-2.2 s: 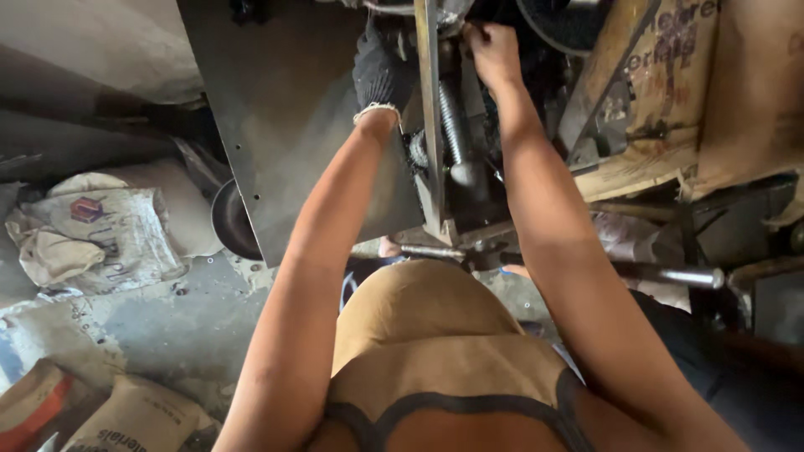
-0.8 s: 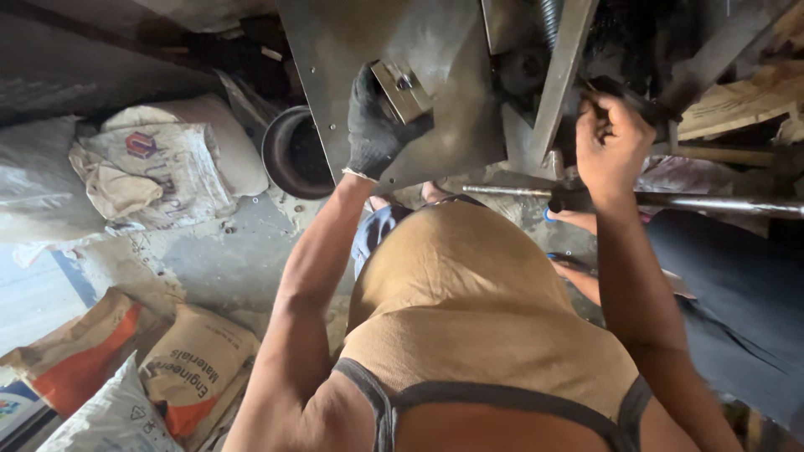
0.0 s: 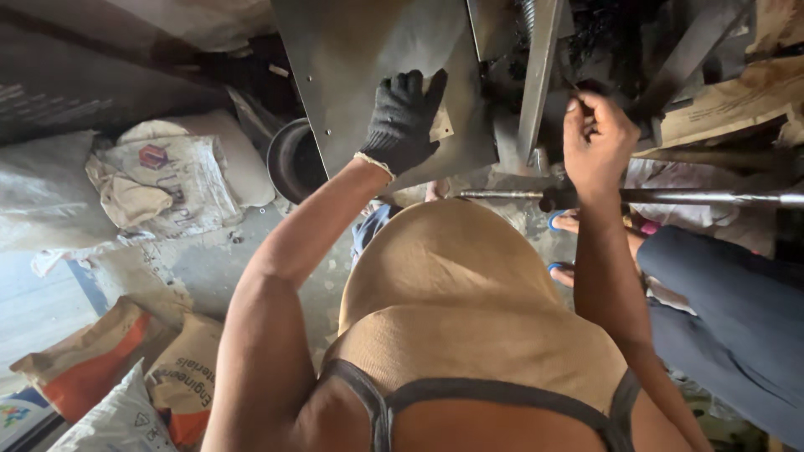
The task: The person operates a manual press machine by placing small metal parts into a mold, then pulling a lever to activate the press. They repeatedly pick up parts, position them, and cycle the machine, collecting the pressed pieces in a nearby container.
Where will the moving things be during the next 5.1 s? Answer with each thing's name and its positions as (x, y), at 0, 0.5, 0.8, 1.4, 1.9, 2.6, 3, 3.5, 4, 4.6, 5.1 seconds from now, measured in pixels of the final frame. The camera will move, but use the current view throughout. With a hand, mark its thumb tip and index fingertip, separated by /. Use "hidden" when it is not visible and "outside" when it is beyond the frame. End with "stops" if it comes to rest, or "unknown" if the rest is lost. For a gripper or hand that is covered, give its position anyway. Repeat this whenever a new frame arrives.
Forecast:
metal mold half with guide pins: (385, 126) (356, 150) (356, 145) (362, 143) (363, 146) (369, 134) (402, 63) outside outside outside hidden
metal mold half with round cores: (441, 123) (414, 117) (414, 117) (414, 117) (412, 124) (387, 137) (420, 71) outside hidden hidden hidden
long steel screw handle bar: (590, 197) (590, 197) (590, 197) (590, 197) (590, 197) (590, 197) (590, 197) (590, 197) (590, 197) (593, 189) (509, 200)
left hand: (437, 142)/(439, 67) (384, 176)/(329, 115) (377, 184)/(308, 119) (380, 185)/(320, 122) (381, 180)/(326, 128) (383, 177)/(348, 127) (420, 88)/(388, 57) outside outside outside outside
right hand: (574, 100)/(577, 96) (451, 133)/(456, 117) (437, 102)/(444, 99) (419, 74)/(426, 56) (447, 143)/(405, 100) (410, 158)/(410, 108) (569, 105)/(581, 84) (564, 101)/(569, 92) (554, 107)/(564, 97) (686, 185)/(703, 171) (451, 248)/(452, 228)

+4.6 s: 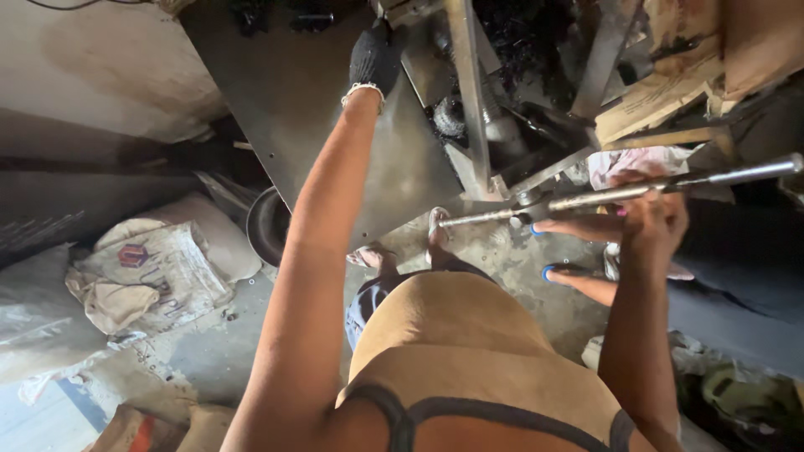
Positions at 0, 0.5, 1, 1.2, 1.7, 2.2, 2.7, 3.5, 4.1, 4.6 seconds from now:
long steel screw handle bar: (565, 203) (493, 230) (516, 203) (493, 231) (536, 200) (536, 211) (533, 199) (508, 199) (487, 194) (482, 200)
left hand: (403, 28)/(390, 27) (386, 28)/(382, 26) (356, 146)/(345, 124) (350, 201)/(344, 182) (369, 218)/(365, 202) (445, 255)/(438, 235) (415, 260)/(401, 262) (448, 247)/(437, 247) (438, 249)/(433, 247) (444, 256)/(429, 254)
right hand: (644, 191)/(656, 175) (448, 294)/(444, 273) (586, 186)/(593, 168) (496, 225)/(490, 214) (617, 182)/(610, 198) (740, 127)/(724, 143) (713, 96)/(692, 101) (669, 108)/(662, 103) (644, 30)/(651, 7) outside

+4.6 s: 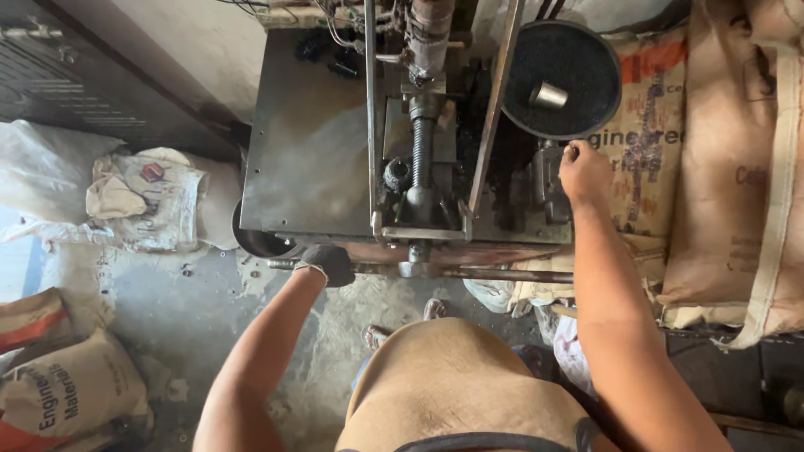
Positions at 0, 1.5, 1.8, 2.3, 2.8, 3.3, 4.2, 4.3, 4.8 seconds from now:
long steel screw handle bar: (422, 270) (429, 273) (429, 273) (431, 273) (433, 268) (440, 285) (454, 277) stops
small press control lever: (569, 148) (571, 142) (571, 143) (573, 141) (577, 143) (594, 140) hidden hidden hidden
left hand: (348, 273)/(340, 268) (360, 270)/(343, 274) (359, 270)/(344, 273) (358, 269)/(345, 272) (365, 269)/(350, 269) (360, 275)/(352, 276) (370, 278)/(364, 275) (372, 277)/(365, 274) (335, 271)/(322, 272)
right hand: (569, 148)/(572, 145) (573, 143)/(573, 138) (573, 143)/(573, 138) (576, 142)/(576, 137) (582, 143)/(580, 139) (608, 145)/(606, 137) (634, 214)/(630, 206) (633, 217)/(630, 207) (636, 229)/(632, 221)

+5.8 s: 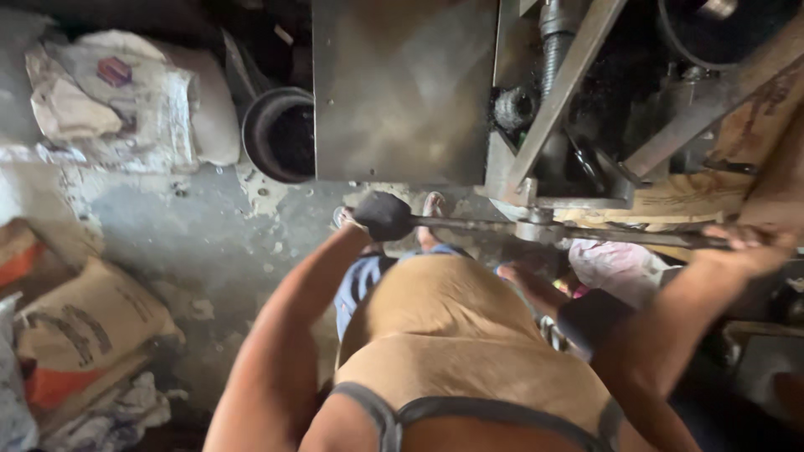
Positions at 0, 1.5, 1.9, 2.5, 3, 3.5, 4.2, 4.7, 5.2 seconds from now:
metal mold half with guide pins: hidden hidden hidden outside (377, 90) (372, 107) (372, 107) (387, 106) (373, 100)
metal mold half with round cores: hidden hidden hidden outside (383, 101) (379, 119) (379, 119) (396, 115) (387, 107)
long steel screw handle bar: (543, 231) (564, 225) (549, 223) stops
thin metal pry tool: hidden hidden hidden hidden hidden hidden (434, 26) (475, 54) (518, 83)
left hand: (409, 226)/(397, 225) (393, 176)/(397, 166) (477, 72)/(470, 41) outside (374, 114)/(352, 68) (294, 167)/(269, 133) (311, 158)/(288, 123) (368, 141)/(365, 91) (381, 150)/(354, 93)
right hand: (801, 225)/(773, 238) (789, 247)/(756, 243) outside/(626, 16) outside (491, 40)/(485, 32) (554, 4)/outside (449, 31)/(443, 27) unknown

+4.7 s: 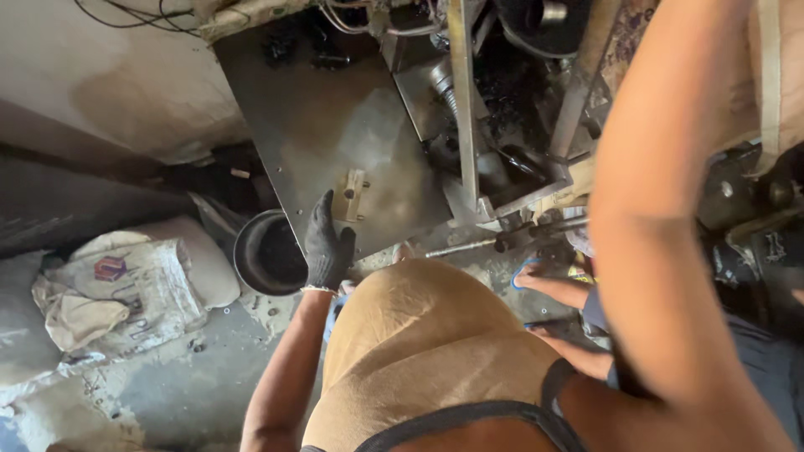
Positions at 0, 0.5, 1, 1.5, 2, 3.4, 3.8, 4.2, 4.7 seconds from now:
metal mold half with guide pins: (350, 195) (337, 195) (342, 170) (349, 180) (356, 191) (323, 217) (329, 214) stops
metal mold half with round cores: (361, 197) (350, 193) (357, 168) (396, 194) (378, 181) stops
thin metal pry tool: (403, 127) (446, 135) (491, 143) (494, 149) hidden hidden hidden hidden hidden
left hand: (346, 229)/(327, 191) (360, 232)/(319, 197) (369, 188)/(331, 153) (396, 202)/(388, 143) (373, 220)/(343, 161) (345, 250)/(291, 201) (356, 194)/(347, 160) (357, 188)/(355, 166) (257, 149)/(245, 140)

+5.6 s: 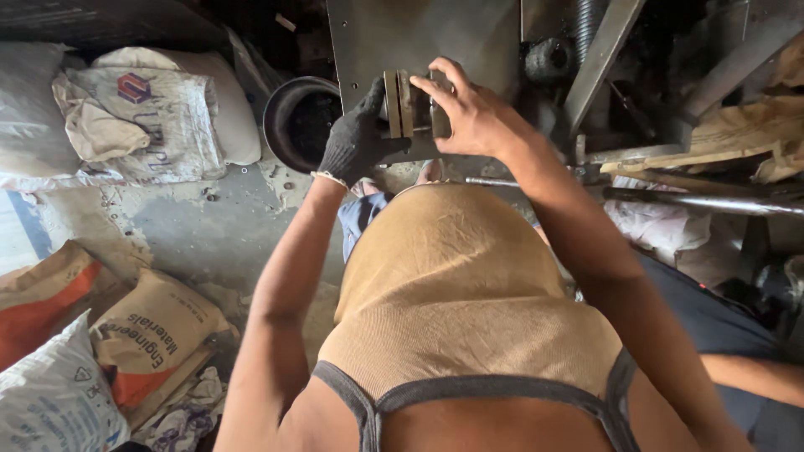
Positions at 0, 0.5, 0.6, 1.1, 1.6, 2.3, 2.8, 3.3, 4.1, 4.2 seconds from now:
metal mold half with guide pins: (401, 104) (431, 90) (430, 93) outside outside outside outside hidden hidden hidden
metal mold half with round cores: (440, 104) (446, 101) (443, 107) outside hidden hidden hidden hidden hidden hidden
long steel screw handle bar: (603, 193) (603, 193) (603, 193) (603, 193) (603, 193) (603, 193) (603, 193) (587, 179) (595, 171) (591, 177)
thin metal pry tool: hidden hidden hidden (619, 75) (621, 61) (604, 81) (630, 51) hidden hidden hidden
left hand: (408, 144)/(380, 72) (438, 139)/(415, 79) (444, 126)/(415, 82) outside unknown
right hand: (445, 145)/(419, 77) (476, 130)/(492, 85) (525, 137)/(540, 105) (612, 97)/(627, 78) (599, 95)/(615, 80) (601, 96)/(609, 93) (632, 84)/(643, 70) (651, 194)/(684, 172) (800, 168)/outside outside

